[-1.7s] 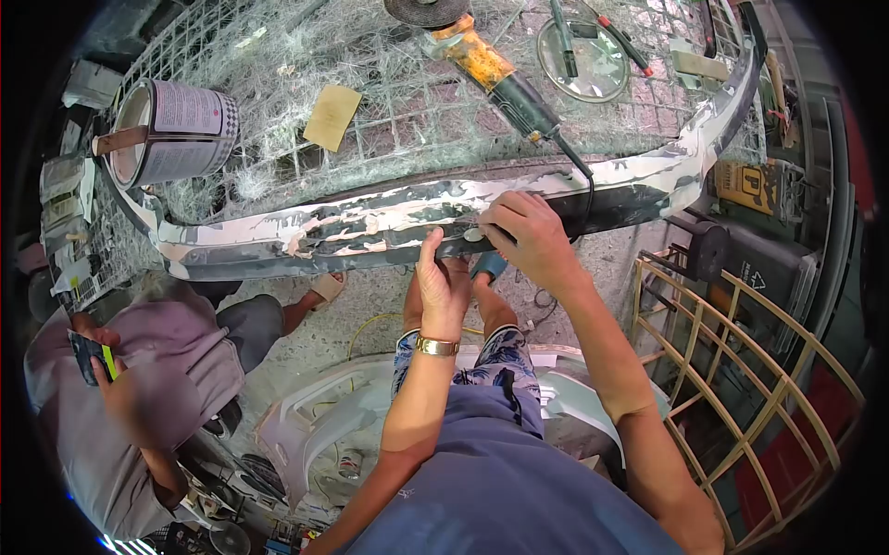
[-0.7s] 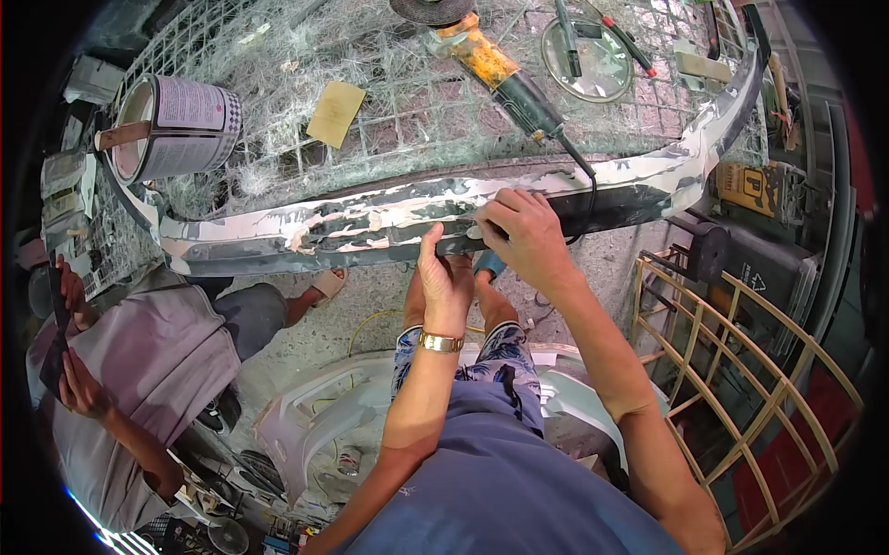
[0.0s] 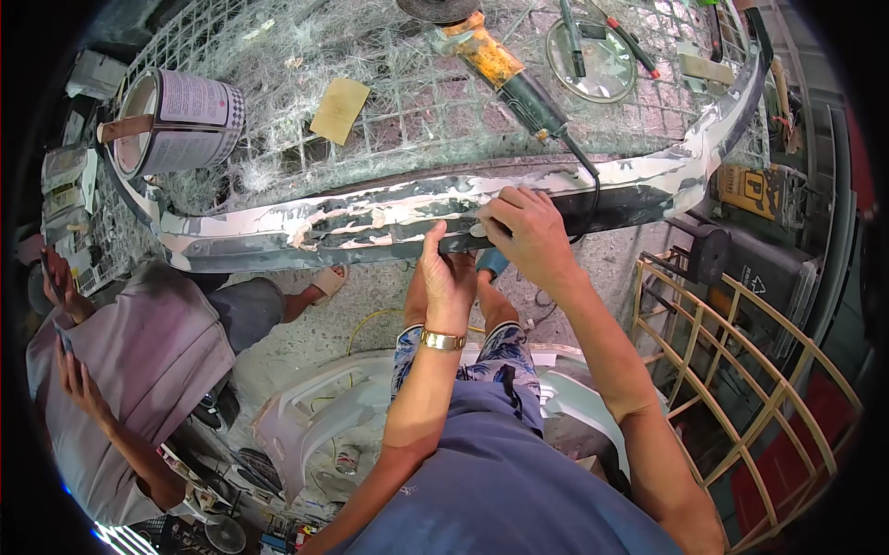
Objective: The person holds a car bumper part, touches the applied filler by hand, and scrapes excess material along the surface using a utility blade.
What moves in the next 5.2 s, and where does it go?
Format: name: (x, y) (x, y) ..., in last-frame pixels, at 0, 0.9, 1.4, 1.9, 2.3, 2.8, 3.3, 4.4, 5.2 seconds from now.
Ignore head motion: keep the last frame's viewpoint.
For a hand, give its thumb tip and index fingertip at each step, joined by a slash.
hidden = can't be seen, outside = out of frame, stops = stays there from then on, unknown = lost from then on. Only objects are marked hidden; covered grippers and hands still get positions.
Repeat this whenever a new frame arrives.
left hand: (439, 222)/(446, 214) (398, 231)/(402, 219) stops

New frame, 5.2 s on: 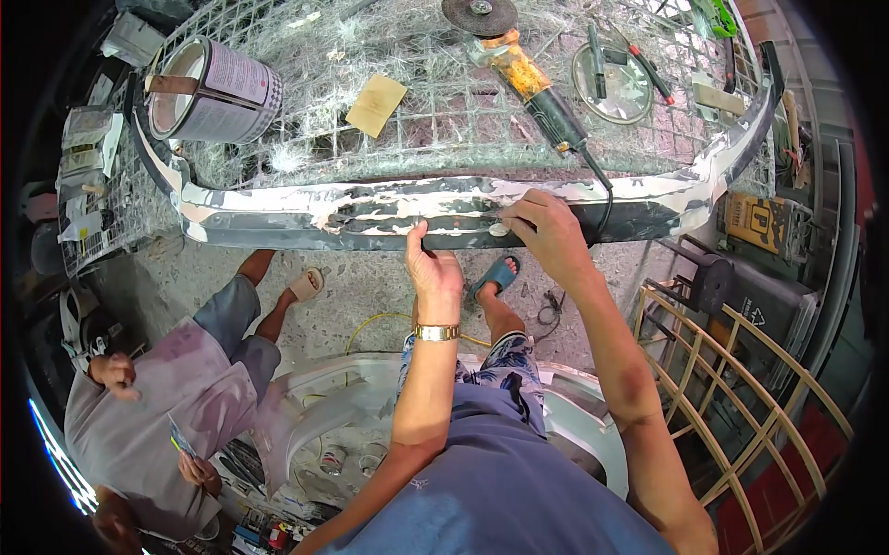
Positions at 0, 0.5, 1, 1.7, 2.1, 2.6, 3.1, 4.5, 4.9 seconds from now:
left hand: (421, 223)/(420, 214) (420, 222)/(419, 213) (419, 220)/(419, 211) (411, 263)/(426, 256) (429, 321)/(427, 320) (410, 337)/(410, 335) (374, 350)/(376, 349) (457, 389)/(460, 385) (428, 366)/(428, 362)
right hand: (511, 223)/(512, 216) (556, 230)/(561, 231) (556, 301)/(561, 298) (581, 338)/(580, 335) (560, 343)/(560, 349) (581, 349)/(586, 352) (619, 233)/(590, 208) (630, 9)/outside (669, 71)/(659, 60)

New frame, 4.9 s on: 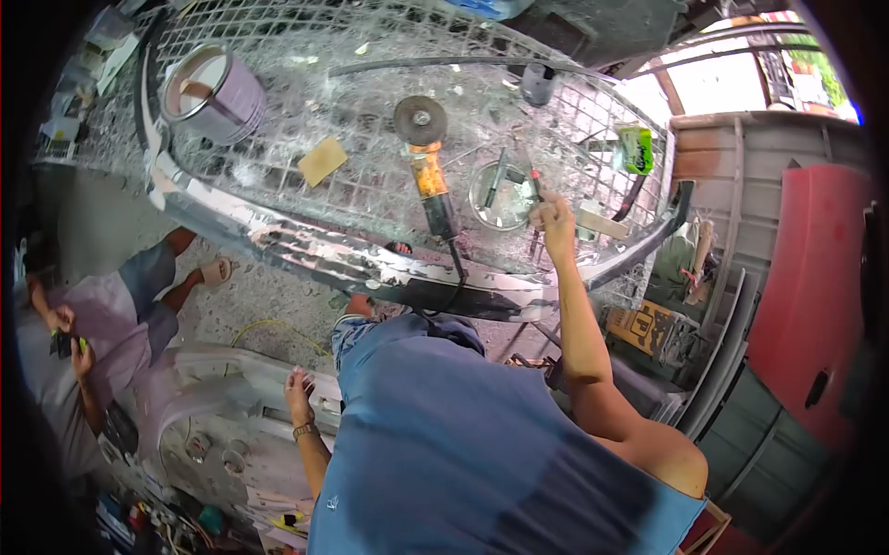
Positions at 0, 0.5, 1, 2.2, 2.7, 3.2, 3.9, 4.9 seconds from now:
red and black utility knife: (535, 180) (535, 180) (535, 180) (535, 180) (535, 180) (535, 180) (535, 180) (555, 179)
left hand: (301, 369)/(301, 366) (316, 393)/(318, 390) (323, 397)/(325, 394) (325, 400)/(330, 397) (318, 386)/(322, 385) (303, 347)/(304, 345) (314, 364)/(316, 363) (316, 387)/(318, 387)
right hand: (544, 203)/(542, 191) (502, 188)/(503, 169) (397, 234)/(385, 210) (364, 286)/(344, 263) (453, 244)/(448, 228) (524, 257)/(527, 240) (521, 237)/(519, 223) (551, 181)/(556, 179)

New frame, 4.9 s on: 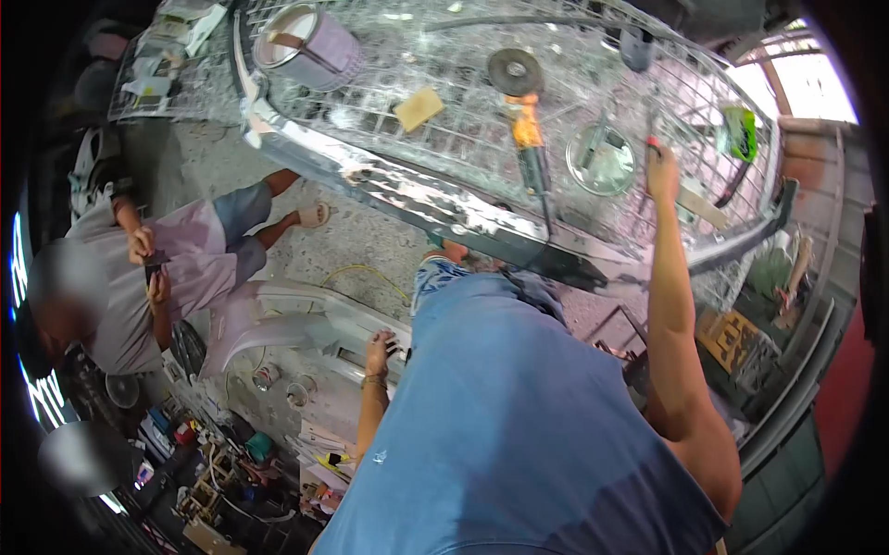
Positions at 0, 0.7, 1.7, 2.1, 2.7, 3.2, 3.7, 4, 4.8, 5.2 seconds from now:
red and black utility knife: (656, 150) (470, 177) (385, 161) (385, 161) (390, 163) (400, 163) (409, 164) (414, 165) (401, 164) (409, 167)
left hand: (386, 328)/(389, 329) (356, 294)/(362, 294) (386, 269)/(391, 264) (382, 286)/(387, 282) (389, 256)/(395, 252) (411, 223)/(416, 225) stops
right hand: (651, 150)/(656, 149) (455, 168)/(449, 160) (378, 163)/(382, 155) (379, 164)/(382, 157) (380, 167)/(388, 158) (391, 168)/(396, 158) (398, 170)/(404, 159) (407, 171)/(409, 162) (394, 168)/(399, 161) (403, 171)/(406, 162)

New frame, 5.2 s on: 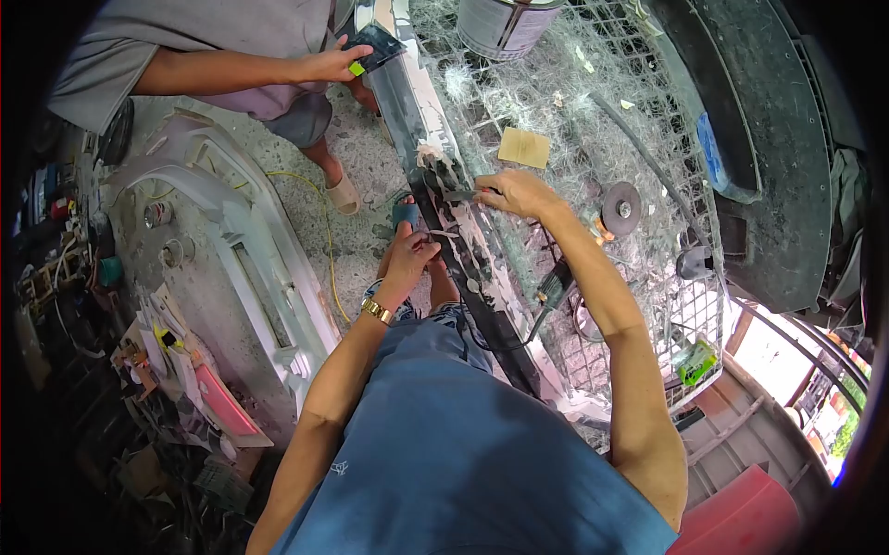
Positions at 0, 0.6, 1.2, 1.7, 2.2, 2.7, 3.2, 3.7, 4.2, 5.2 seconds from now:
red and black utility knife: (479, 194) (481, 203) (499, 223) (478, 190) (477, 188) (474, 198) (473, 202) (472, 206) (475, 210) (486, 218)
left hand: (439, 244)/(437, 244) (439, 245)/(436, 244) (438, 247)/(436, 244) (407, 236)/(404, 242) (388, 229)/(389, 235) (413, 178)/(412, 186) stops
right hand: (478, 199)/(483, 190) (479, 208)/(490, 200) (502, 228)/(505, 217) (479, 193)/(489, 187) (462, 191)/(470, 179) (462, 200)/(463, 188) (461, 204)/(464, 193) (462, 208)/(466, 197) (466, 213)/(468, 203) (474, 219)/(477, 208)

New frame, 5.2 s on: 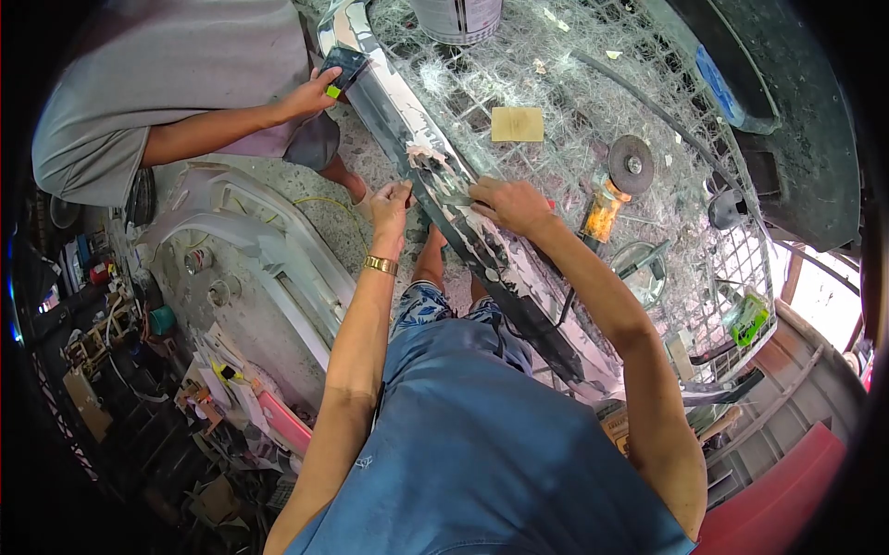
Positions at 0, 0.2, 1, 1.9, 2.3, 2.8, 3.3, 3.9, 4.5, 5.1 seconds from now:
red and black utility knife: (488, 204) (486, 205) (488, 217) (469, 217) (459, 209) (460, 203) (445, 213) stops
left hand: (408, 179)/(409, 187) (409, 180)/(409, 191) (408, 179)/(409, 188) (406, 184)/(409, 185) (422, 207)/(421, 207) (410, 197)/(412, 196) (425, 200)/(425, 200) stops
right hand: (475, 208)/(477, 196) (475, 211)/(476, 199) (476, 223)/(474, 211) (466, 225)/(476, 218) (461, 224)/(471, 215) (461, 215)/(471, 203) (433, 226)/(450, 219) stops

